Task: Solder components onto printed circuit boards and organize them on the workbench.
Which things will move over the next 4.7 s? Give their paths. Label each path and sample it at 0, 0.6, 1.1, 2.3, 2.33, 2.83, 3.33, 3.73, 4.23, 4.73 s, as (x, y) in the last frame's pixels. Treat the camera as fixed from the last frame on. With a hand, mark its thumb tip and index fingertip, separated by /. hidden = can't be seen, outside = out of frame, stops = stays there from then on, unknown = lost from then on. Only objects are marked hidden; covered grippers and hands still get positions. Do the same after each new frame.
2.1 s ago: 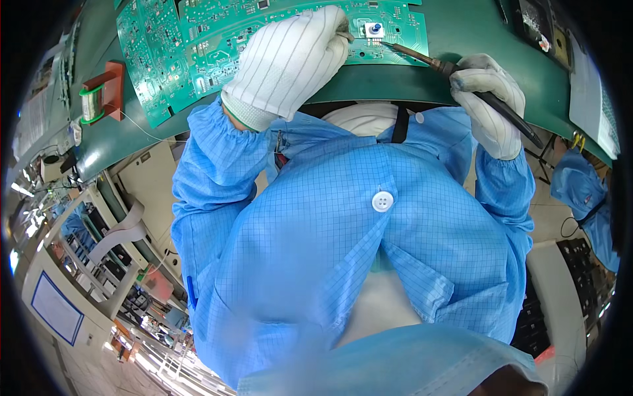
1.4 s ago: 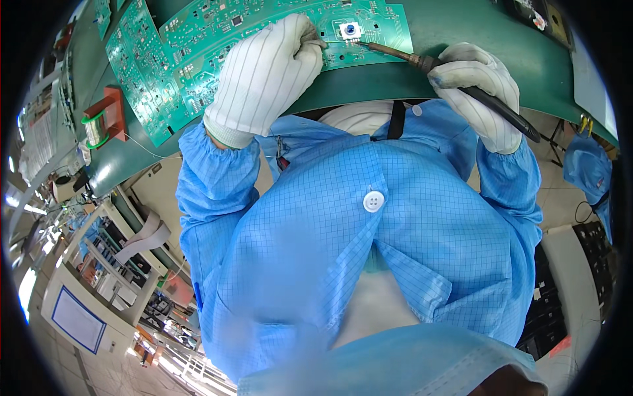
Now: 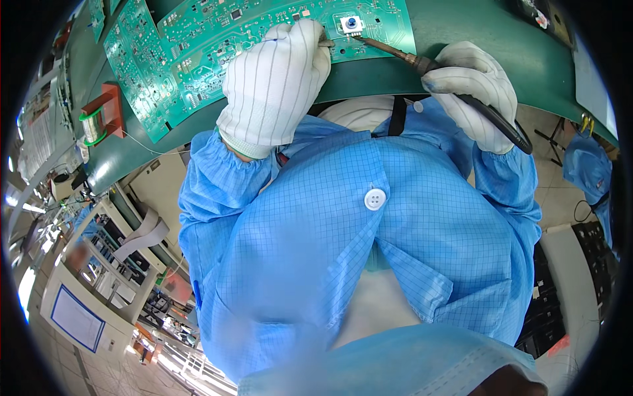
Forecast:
soldering iron with black handle: (440, 75) (434, 73) (433, 79) (435, 74) (436, 75) (530, 56) (527, 44) (518, 37) stops
thin solder wire: (163, 153) (163, 155) (164, 155) (164, 154) (164, 154) (164, 158) (148, 169) (158, 158) stops
green printed circuit board panel: (277, 18) (277, 18) (277, 18) (277, 18) (277, 18) (319, 16) (329, 7) (339, 8) (340, 4) (334, 2)
left hand: (321, 39)/(306, 41) (320, 39)/(308, 39) (323, 39)/(308, 40) (318, 40)/(309, 33) (319, 39)/(311, 33) (371, 42)/(363, 39) (208, 12)/outside (193, 9)/(197, 6) (188, 10)/(198, 10) (209, 2)/(203, 9)
right hand: (431, 96)/(430, 83) (427, 92)/(422, 78) (426, 98)/(417, 82) (432, 96)/(425, 78) (433, 96)/(427, 78) (512, 53)/(520, 41) (517, 48)/(524, 36) (511, 43)/(513, 26) (509, 42)/(509, 26) (514, 44)/(518, 28)

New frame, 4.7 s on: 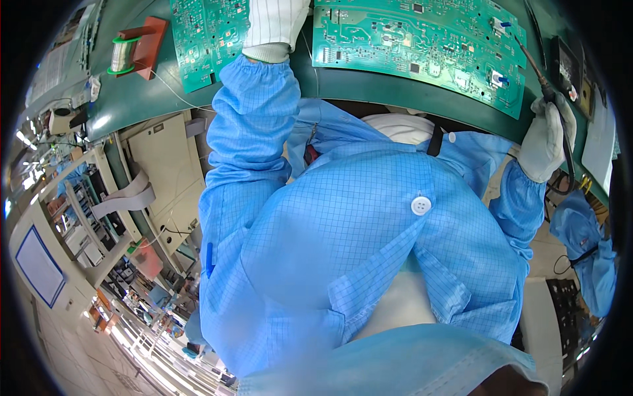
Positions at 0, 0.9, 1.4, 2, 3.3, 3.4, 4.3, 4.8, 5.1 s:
soldering iron with black handle: (553, 101) (572, 111) (575, 112) hidden hidden hidden hidden hidden hidden
thin solder wire: (196, 107) (194, 109) (197, 105) (194, 101) (198, 123) (199, 123) (202, 119) (193, 124) (186, 127)
green printed circuit board panel: (420, 25) (420, 33) (430, 34) (426, 33) (437, 61) (436, 61) (437, 68) (468, 80) (492, 86)
left hand: outside outside outside (309, 0)/outside (333, 21)/(321, 13) (331, 19)/(319, 16) (338, 27)/(327, 5) (350, 20)/(331, 5) (367, 17)/(335, 5)
right hand: (547, 107)/(554, 95) (562, 120)/(573, 117) (579, 134)/(583, 118) unknown

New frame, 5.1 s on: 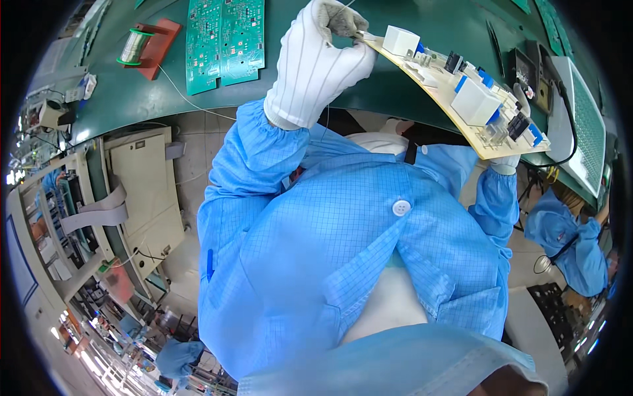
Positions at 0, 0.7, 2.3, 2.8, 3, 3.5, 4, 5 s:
thin solder wire: (203, 109) hidden outside (177, 76) (115, 140) (148, 88) (185, 110) (221, 114)
green printed circuit board panel: (460, 94) (519, 12) outside outside outside hidden hidden hidden
green printed circuit board panel: (224, 38) (224, 38) (224, 38) (224, 38) (224, 38) (227, 19) (349, 41) (382, 39)

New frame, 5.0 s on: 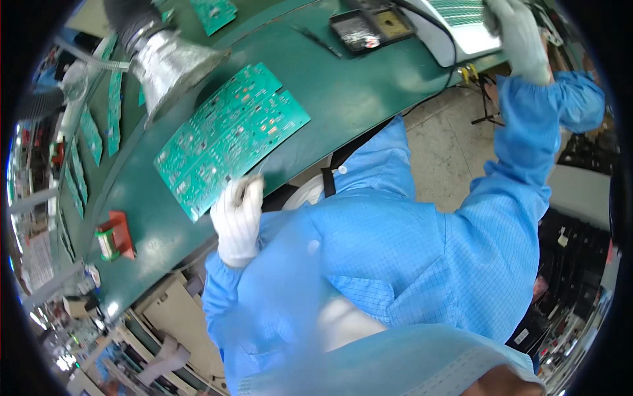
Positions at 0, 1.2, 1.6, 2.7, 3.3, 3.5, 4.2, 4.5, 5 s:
thin solder wire: (178, 271) (178, 263) (180, 261) (180, 256) (182, 256) (181, 257) (182, 255) stops
rotary encoder with blue shaft: hidden (262, 140) (253, 129) hidden hidden hidden hidden hidden hidden
rotary encoder with blue shaft: hidden (261, 79) (254, 91) hidden hidden hidden hidden hidden hidden
left hand: (254, 188)/(256, 177) (281, 146)/(249, 142) (272, 135)/(250, 130) (264, 139)/(250, 134) (264, 148)/(258, 139) (256, 144)/(246, 137) (273, 137)/(270, 129) (274, 143)/(274, 136) (270, 145)/(270, 136)
right hand: (475, 6)/(474, 1) (263, 91)/(260, 82) (256, 100)/(252, 92) (254, 100)/(254, 87) stops

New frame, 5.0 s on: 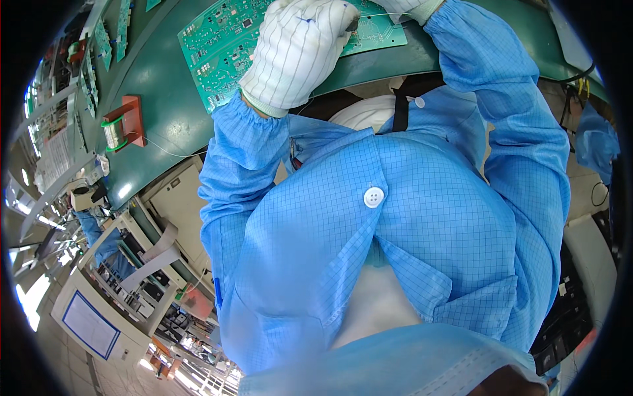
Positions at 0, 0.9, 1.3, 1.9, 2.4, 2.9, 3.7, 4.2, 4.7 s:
soldering iron with black handle: hidden hidden hidden (448, 48) (459, 51) (430, 22) stops
thin solder wire: (185, 155) (189, 163) (174, 175) (165, 148) (152, 129) outside hidden hidden hidden
green printed circuit board panel: (287, 30) (302, 38) stops
left hand: (340, 37)/(345, 25) (313, 81)/(287, 75) (231, 95)/(232, 84) (270, 8)/outside outside outside outside outside outside

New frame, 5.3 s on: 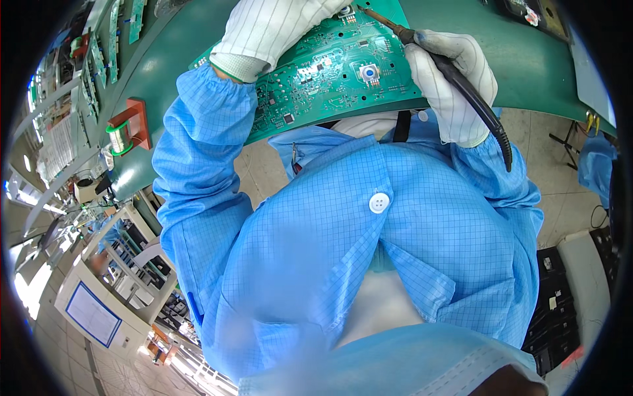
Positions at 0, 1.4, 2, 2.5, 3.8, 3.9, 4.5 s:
soldering iron with black handle: (434, 57) (352, 88) (348, 86) (350, 86) (415, 53) (416, 48) (411, 48)
thin solder wire: hidden (306, 13) (311, 16) (314, 17) hidden hidden (181, 176)
left hand: (347, 3)/outside (270, 23)/(257, 30) (284, 24)/(267, 30) (291, 23)/(274, 29) (311, 15)/(283, 11) (308, 19)/(286, 9) (281, 62)/(267, 72)
right hand: (410, 56)/(420, 38) (339, 74)/(331, 64) (329, 74)/(337, 70) (326, 67)/(340, 67) (387, 53)/(393, 41) (390, 47)/(398, 35) (385, 48)/(399, 34)

